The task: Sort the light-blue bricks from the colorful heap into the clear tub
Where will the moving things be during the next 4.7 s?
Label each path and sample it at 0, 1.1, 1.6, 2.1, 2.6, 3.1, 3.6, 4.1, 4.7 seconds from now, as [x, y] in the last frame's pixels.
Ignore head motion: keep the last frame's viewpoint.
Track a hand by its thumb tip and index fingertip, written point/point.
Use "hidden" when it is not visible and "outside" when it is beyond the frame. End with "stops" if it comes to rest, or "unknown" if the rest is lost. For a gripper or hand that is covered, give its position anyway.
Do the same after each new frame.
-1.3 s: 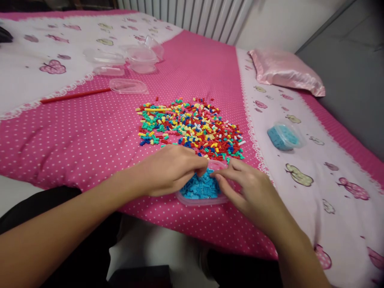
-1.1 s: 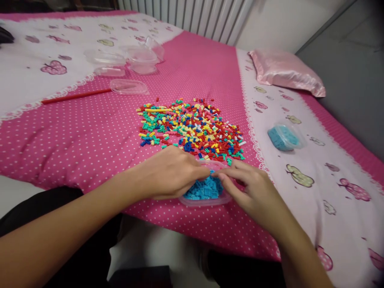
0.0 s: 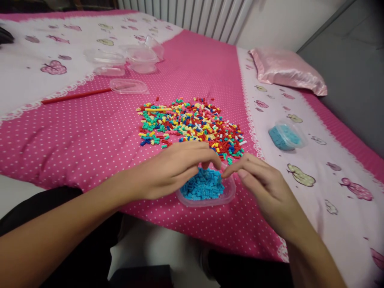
left hand: [204, 167]/[218, 175] [205, 154]/[222, 157] [204, 143]/[216, 145] [199, 139]/[211, 142] [205, 148]/[211, 152] [209, 153]/[212, 157] [221, 181]/[204, 179] [214, 173]/[206, 177] [212, 168]/[204, 172]
right hand: [233, 172]/[224, 181] [220, 170]/[211, 168] [213, 171]/[206, 168] [194, 177]/[187, 173] [202, 178]/[197, 173] [211, 175]/[201, 171] [234, 168]/[229, 168] [220, 179]/[221, 182] [222, 176]/[223, 187]

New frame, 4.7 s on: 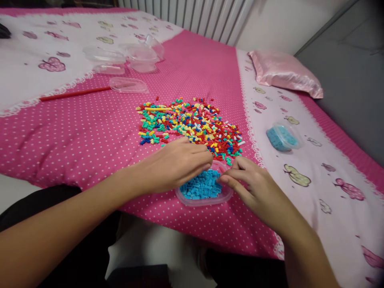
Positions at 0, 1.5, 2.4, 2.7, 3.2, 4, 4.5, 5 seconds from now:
left hand: [212, 168]/[204, 172] [219, 173]/[201, 170] [215, 166]/[202, 165] [216, 168]/[201, 167] [216, 168]/[202, 168] [215, 169]/[203, 169] [215, 170]/[203, 170] [212, 170]/[202, 171]
right hand: [221, 176]/[222, 187] [220, 164]/[221, 170] [224, 166]/[226, 173] [221, 167]/[224, 174] [225, 176]/[223, 179] [228, 173]/[221, 178] [222, 174]/[218, 179] [220, 175]/[213, 177]

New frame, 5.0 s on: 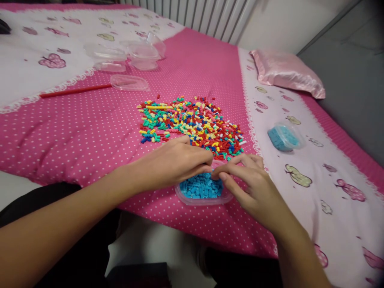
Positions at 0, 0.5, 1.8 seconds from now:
left hand: [213, 170]/[203, 170] [224, 181]/[226, 184] [198, 168]/[219, 159]

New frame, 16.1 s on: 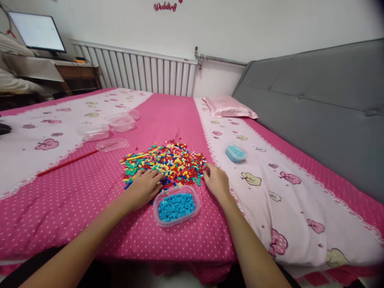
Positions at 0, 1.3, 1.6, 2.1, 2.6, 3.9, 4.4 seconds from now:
left hand: [162, 184]/[164, 181] [151, 180]/[155, 180] [154, 187]/[159, 185] [153, 188]/[155, 188] [141, 173]/[148, 168] [185, 179]/[187, 175] [144, 173]/[148, 173]
right hand: [206, 172]/[203, 169] [200, 170]/[198, 169] [198, 170]/[198, 171] [199, 173]/[195, 170] [196, 177]/[196, 173] [183, 167]/[176, 169] [209, 172]/[211, 168]

